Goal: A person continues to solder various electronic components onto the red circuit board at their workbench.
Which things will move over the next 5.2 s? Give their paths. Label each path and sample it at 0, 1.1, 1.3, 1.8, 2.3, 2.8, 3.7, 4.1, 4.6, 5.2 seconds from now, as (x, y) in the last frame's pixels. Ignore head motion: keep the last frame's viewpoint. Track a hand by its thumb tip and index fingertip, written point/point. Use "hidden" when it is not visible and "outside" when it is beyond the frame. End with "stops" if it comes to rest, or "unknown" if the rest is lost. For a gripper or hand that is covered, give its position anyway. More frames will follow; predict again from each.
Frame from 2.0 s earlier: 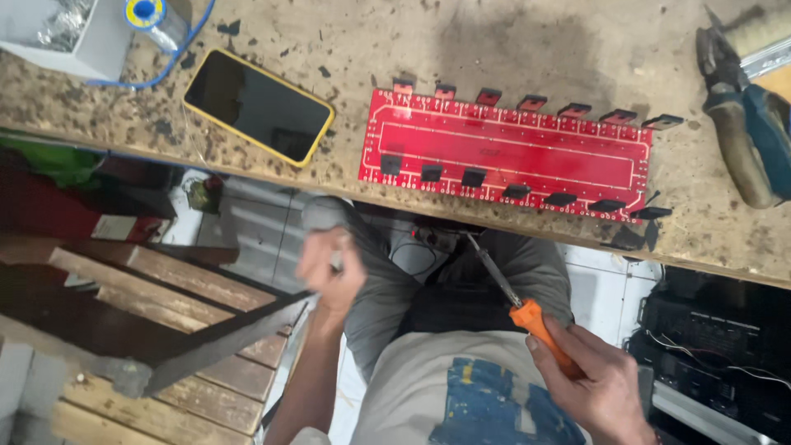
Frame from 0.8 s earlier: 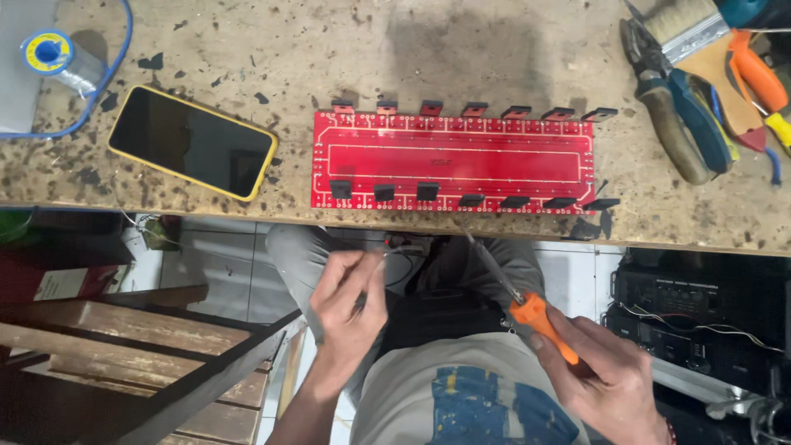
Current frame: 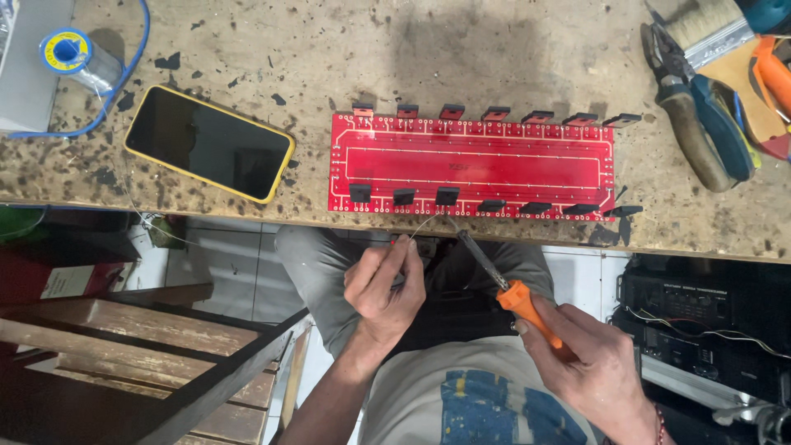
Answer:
orange-handled soldering iron: (512, 294) (506, 298) (507, 298) (507, 298) (508, 298) (511, 304) (506, 297) (506, 297) (505, 302) (472, 290)
thin silver solder wire: (409, 237) (423, 234) (425, 233) (427, 230) (431, 226) (418, 228) (427, 225) (429, 224) (387, 228) (378, 230)
left hand: (407, 238)/(408, 239) (416, 235)/(420, 239) (417, 231)/(422, 241) (421, 231)/(425, 233) (424, 227)/(428, 229) (403, 241)/(412, 226) (420, 228)/(420, 224) (423, 227)/(423, 223) (377, 240)/(381, 229) (375, 233)/(362, 222)
right hand: (526, 329)/(532, 300) (517, 337)/(524, 311) (516, 337)/(522, 311) (518, 337)/(522, 311) (520, 338)/(525, 309) (525, 343)/(532, 316) (519, 336)/(525, 308) (519, 336)/(526, 308) (518, 340)/(524, 314) (486, 325)/(491, 297)

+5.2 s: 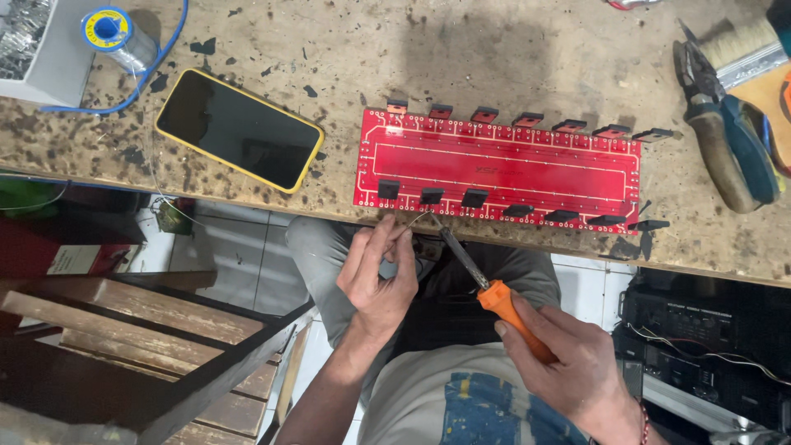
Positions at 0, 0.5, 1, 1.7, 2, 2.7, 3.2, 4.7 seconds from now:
left hand: (401, 229)/(391, 217) (400, 228)/(390, 217) (405, 225)/(396, 213) (414, 222)/(406, 211) (412, 221)/(409, 212) (401, 232)/(396, 214) (403, 226)/(406, 219) (410, 226)/(406, 210)

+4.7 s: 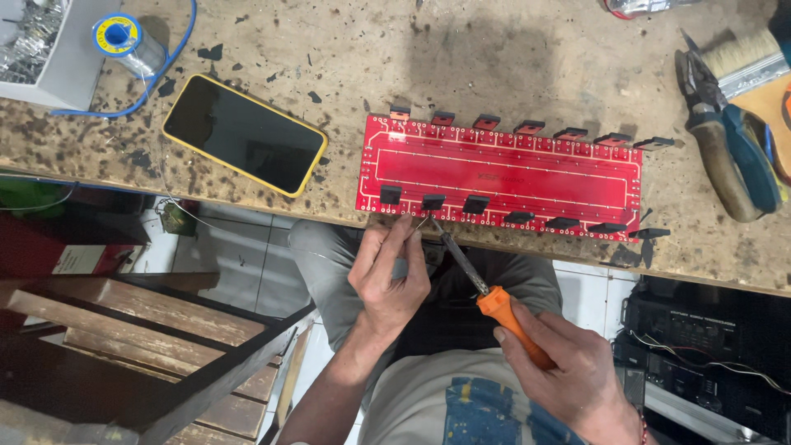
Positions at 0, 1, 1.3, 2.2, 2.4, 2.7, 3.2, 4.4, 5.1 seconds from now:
orange-handled soldering iron: (491, 299) (466, 296) (457, 292) stops
thin silver solder wire: (417, 227) (367, 227) (368, 226) (370, 222) (373, 220) (375, 219) (378, 217) (361, 225) (366, 225)
left hand: (412, 232)/(407, 215) (362, 232)/(347, 219) (363, 231)/(345, 218) (363, 223)/(348, 213) (366, 223)/(351, 211) (366, 221)/(353, 210) (372, 219)/(360, 211) (354, 236)/(357, 222) (359, 233)/(353, 220)
right hand: (503, 334)/(511, 307) (480, 332)/(484, 301) (471, 325)/(475, 294) (469, 324)/(472, 297) stops

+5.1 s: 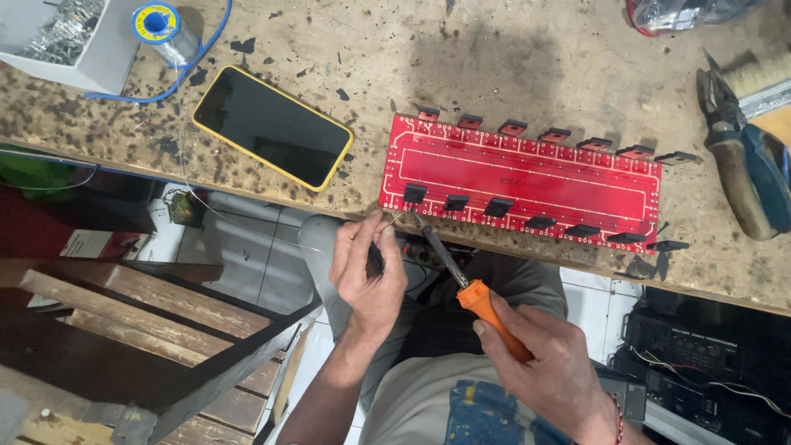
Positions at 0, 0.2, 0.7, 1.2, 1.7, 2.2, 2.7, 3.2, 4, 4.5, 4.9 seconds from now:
orange-handled soldering iron: (472, 293) (472, 293) (472, 293) (472, 293) (473, 295) (472, 293) (471, 292) (501, 308) (482, 293) (474, 290) (472, 293)
thin silver solder wire: (391, 221) (393, 221) (398, 219) (399, 218) (398, 219) (399, 217) (401, 216) (399, 256) (184, 191) stops
left hand: (383, 229)/(379, 216) (386, 227)/(381, 213) (391, 225)/(387, 212) (393, 222)/(393, 211) (392, 223)/(390, 210) (393, 221)/(391, 211) (395, 221)/(395, 209) (399, 265)/(398, 259) (409, 197)/(416, 181) stops
right hand: (481, 327)/(487, 294) (481, 327)/(487, 294) (480, 327)/(486, 294) (482, 328)/(487, 297) (481, 328)/(489, 298) (480, 329)/(488, 296) (479, 326)/(487, 296) (507, 342)/(524, 320) (493, 327)/(500, 293) (484, 325)/(492, 290) (483, 330)/(484, 294)

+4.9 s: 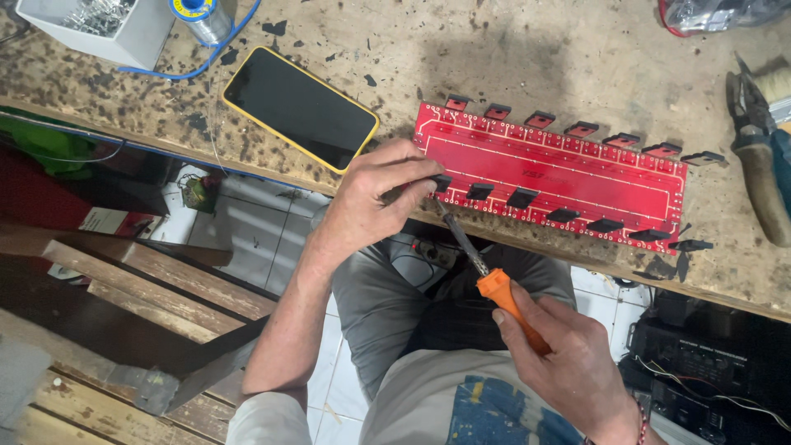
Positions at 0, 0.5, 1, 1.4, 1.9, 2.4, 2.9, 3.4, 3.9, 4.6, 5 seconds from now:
orange-handled soldering iron: (492, 282) (491, 283) (490, 282) (490, 282) (491, 282) (501, 295) (519, 296) (496, 291) (490, 283) stops
right hand: (501, 318)/(505, 283) (499, 319)/(506, 285) (499, 320)/(507, 285) (498, 318)/(506, 285) (499, 318)/(505, 286) (511, 330)/(519, 302) (523, 334)/(540, 311) (504, 328)/(515, 299) (495, 319)/(507, 293) stops

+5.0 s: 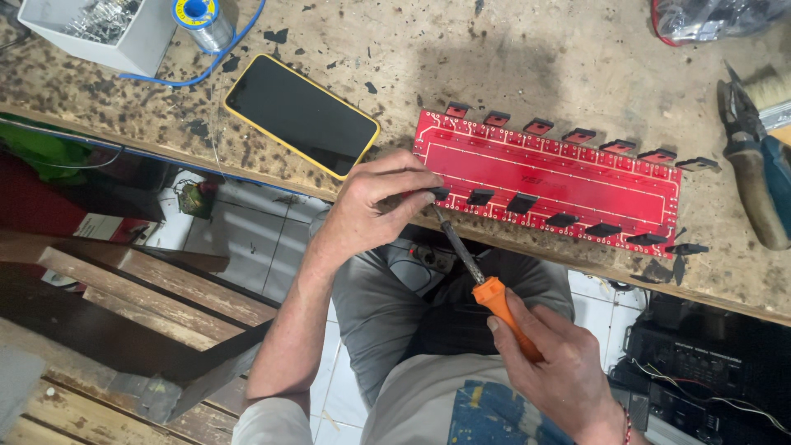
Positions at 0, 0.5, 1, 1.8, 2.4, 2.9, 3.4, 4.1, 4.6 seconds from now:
orange-handled soldering iron: (487, 289) (512, 304) (528, 307) (526, 303) stops
left hand: (435, 192)/(443, 184) (435, 192)/(443, 184) (434, 191)/(443, 181) (482, 193)/(488, 170) (484, 195)/(496, 187) (483, 194)/(497, 188) (483, 198)/(495, 193) stops
right hand: (497, 325)/(506, 300) (519, 338)/(533, 312) (532, 344)/(549, 316) (533, 336)/(546, 309) stops

